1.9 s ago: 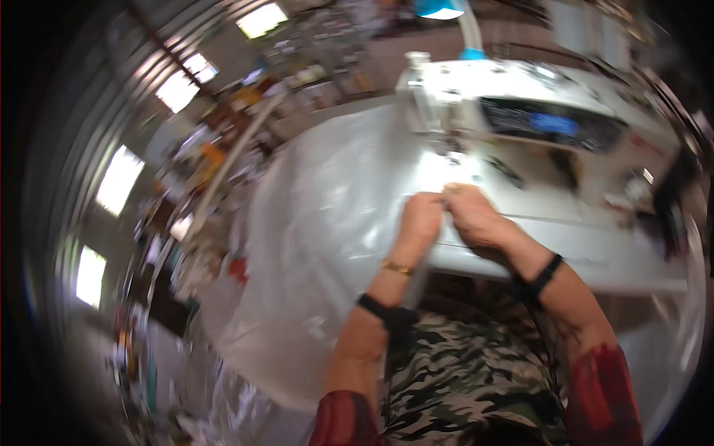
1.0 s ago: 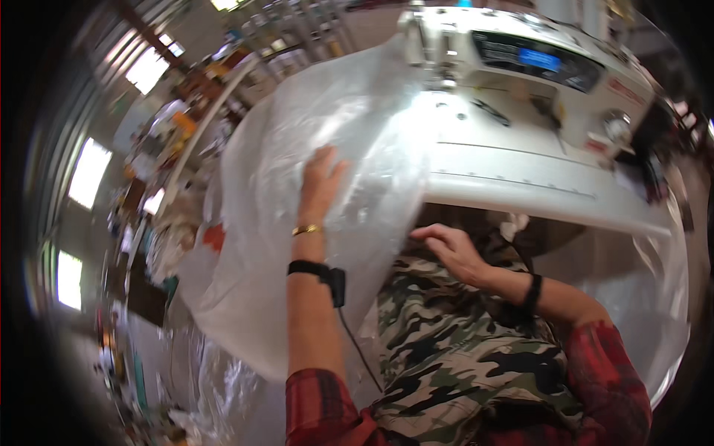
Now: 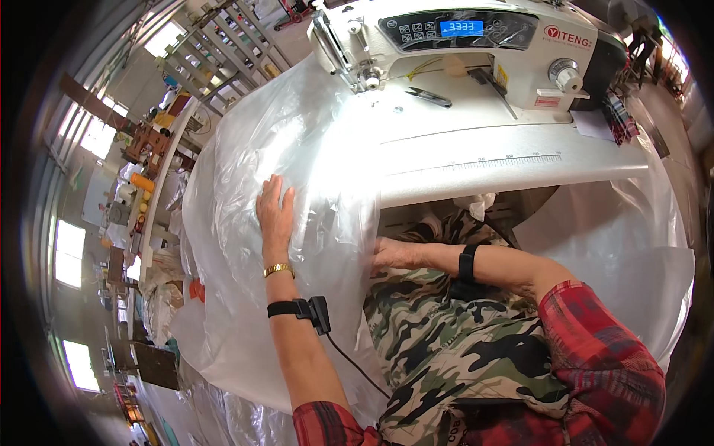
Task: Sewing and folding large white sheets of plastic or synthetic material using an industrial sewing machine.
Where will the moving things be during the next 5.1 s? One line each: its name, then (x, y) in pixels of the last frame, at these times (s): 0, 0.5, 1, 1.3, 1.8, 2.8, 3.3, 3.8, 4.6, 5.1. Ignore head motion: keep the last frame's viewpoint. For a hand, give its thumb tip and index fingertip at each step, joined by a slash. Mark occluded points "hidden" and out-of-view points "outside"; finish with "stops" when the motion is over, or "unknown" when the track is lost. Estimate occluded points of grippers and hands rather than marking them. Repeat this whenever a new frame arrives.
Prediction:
large translucent white plastic bag: (277, 229) (284, 224) (293, 233) (295, 242) (298, 255) (301, 273) (296, 280) (293, 284) (293, 271) (292, 242)
left hand: (291, 190)/(279, 177) (288, 191)/(276, 177) (288, 191)/(276, 178) (287, 196)/(277, 182) (361, 284)/(355, 277) (409, 298)/(410, 298) (417, 310)/(413, 312) (424, 314)/(421, 312) (416, 321)/(410, 292) (411, 300)/(415, 285)
right hand: (359, 267)/(351, 267) (352, 241)/(343, 239) (405, 311)/(403, 314) (420, 311)/(417, 320) (417, 306)/(408, 310) (423, 331)/(427, 330) (394, 211)/(395, 201) (383, 177)/(363, 183) (381, 158)/(377, 152) (374, 160)/(377, 136)

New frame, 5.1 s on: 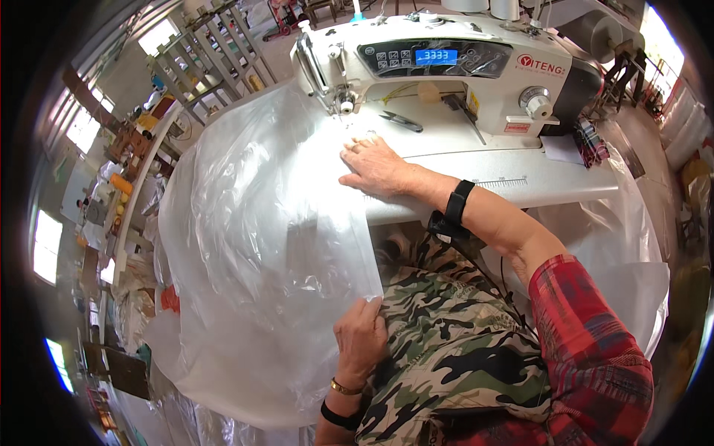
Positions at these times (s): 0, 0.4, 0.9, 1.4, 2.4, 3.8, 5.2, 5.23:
large translucent white plastic bag: (262, 256) (253, 246) (251, 233) (253, 249) (256, 269) (260, 282) (251, 224) (253, 223)
left hand: (375, 317)/(380, 302) (353, 264)/(358, 255) (338, 176)/(340, 180) (274, 214)/(269, 201) (267, 219)/(265, 208) (362, 301)/(360, 294) (342, 241)/(343, 230) (342, 233)/(343, 225)
right hand: (343, 181)/(349, 157) (339, 190)/(343, 154) (343, 173)/(343, 159) (356, 165)/(345, 152) (368, 312)/(367, 321) (370, 305)/(375, 297) (342, 187)/(345, 157) (342, 187)/(345, 158)

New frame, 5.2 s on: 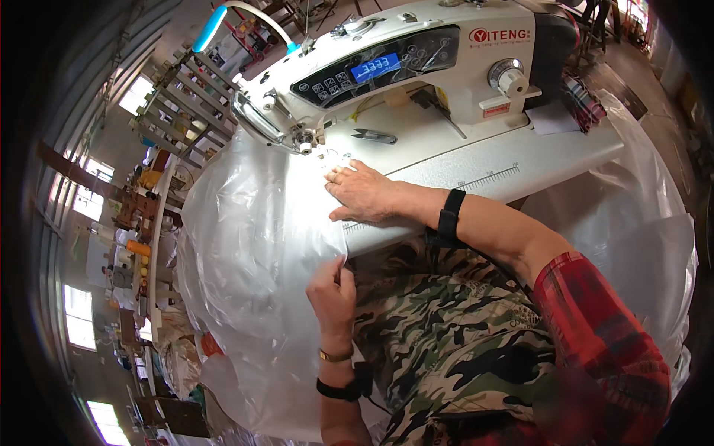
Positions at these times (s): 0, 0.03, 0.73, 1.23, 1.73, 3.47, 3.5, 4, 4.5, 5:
large translucent white plastic bag: (257, 273) (259, 272) (261, 270) (264, 281) (275, 284) (276, 301) (276, 302) (271, 299) (269, 280) (257, 270)
left hand: (344, 271)/(343, 260) (342, 264)/(342, 254) (309, 219)/(303, 203) (281, 256)/(272, 247) (284, 256)/(272, 245) (379, 291)/(369, 289) (377, 292)/(368, 288) (366, 302)/(356, 283) (368, 290)/(363, 275) (342, 246)/(340, 239)
right hand: (334, 216)/(331, 184) (334, 216)/(332, 185) (343, 187)/(336, 182) (349, 281)/(361, 282) (386, 302)/(384, 310) (390, 327)/(393, 320) (390, 328)/(393, 321) (350, 228)/(348, 218) (333, 212)/(332, 186) (335, 216)/(330, 184)

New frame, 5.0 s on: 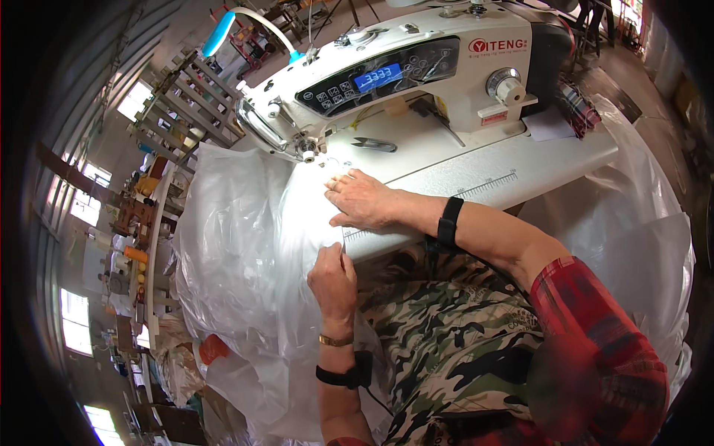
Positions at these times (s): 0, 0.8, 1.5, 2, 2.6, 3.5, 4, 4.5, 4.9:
large translucent white plastic bag: (257, 279) (252, 274) (244, 272) (241, 272) (246, 285) (249, 287) (262, 312) (281, 336) (297, 341)
black thread snips: (375, 144) (375, 144) (366, 143) (358, 158) (332, 193) (319, 186) (361, 156) (368, 161) (368, 161)
left hand: (342, 254)/(340, 247) (330, 211)/(328, 210) (314, 190)/(317, 191) (303, 184)/(304, 182) (296, 204)/(294, 197) (300, 206)/(299, 197) (306, 196)/(308, 194) (333, 346)/(327, 336) (375, 368)/(355, 382)
right hand: (334, 224)/(330, 193) (339, 207)/(337, 200) (373, 160)/(378, 148) (364, 169)/(369, 158) (346, 194)/(348, 190) (326, 195)/(334, 187) (370, 160)/(363, 143) (318, 214)/(306, 208) (314, 215)/(305, 209)

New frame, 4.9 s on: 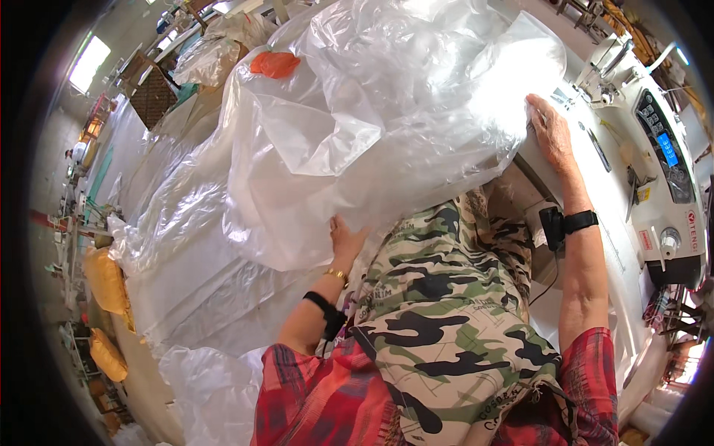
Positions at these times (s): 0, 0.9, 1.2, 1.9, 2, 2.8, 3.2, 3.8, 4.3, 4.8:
large translucent white plastic bag: (374, 134) (359, 114) (322, 124) (282, 182) (294, 165) (257, 164) (252, 155) (268, 163) (358, 152) (304, 147)
left hand: (369, 226)/(339, 214) (329, 232)/(330, 239) (380, 226)/(384, 189) (281, 118)/(288, 90) (241, 89)/(256, 67) (128, 39)/(118, 27) (129, 14)/(126, 6) (131, 10)/(136, 8) (348, 43)/(360, 15) (175, 14)/(172, 16)
right hand: (531, 108)/(528, 97) (515, 108)/(536, 96) (442, 74)/(478, 65) (370, 58)/(346, 71) (390, 59)/(365, 77) (390, 199)/(397, 170) (361, 173)/(357, 179) (394, 255)/(396, 272) (400, 68)/(408, 75) (400, 136)/(406, 133)

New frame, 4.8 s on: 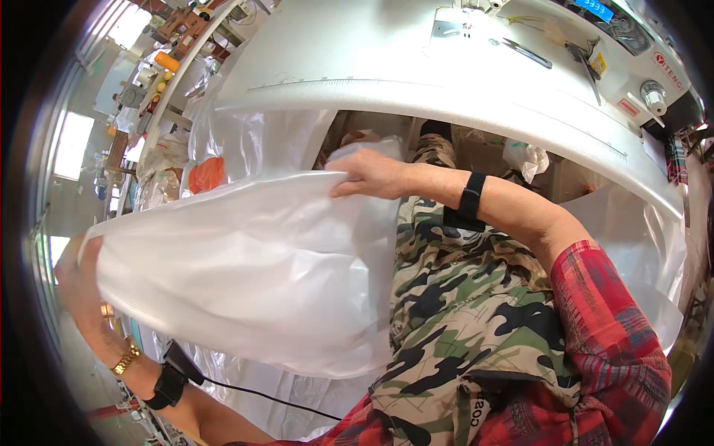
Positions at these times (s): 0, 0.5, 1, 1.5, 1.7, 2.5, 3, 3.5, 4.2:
large translucent white plastic bag: (262, 268) (279, 269) (332, 280) (342, 268) (339, 250) (361, 249) (413, 298) (429, 225) (443, 209)
left hand: (95, 240)/(95, 239) (180, 198)/(156, 154) (338, 280)/(320, 216) (307, 259)/(300, 218) (276, 248)/(269, 215) (397, 248)/(405, 230) (416, 304)/(422, 288) (391, 83)/(388, 70) (442, 98)/(431, 88)
right hand: (331, 193)/(337, 183) (304, 196)/(319, 210) (367, 193)/(365, 201) (436, 209)/(420, 189) (467, 198)/(455, 179) (466, 249)/(468, 240) (445, 307)/(423, 281) (531, 254)/(526, 250) (660, 343)/(658, 358)

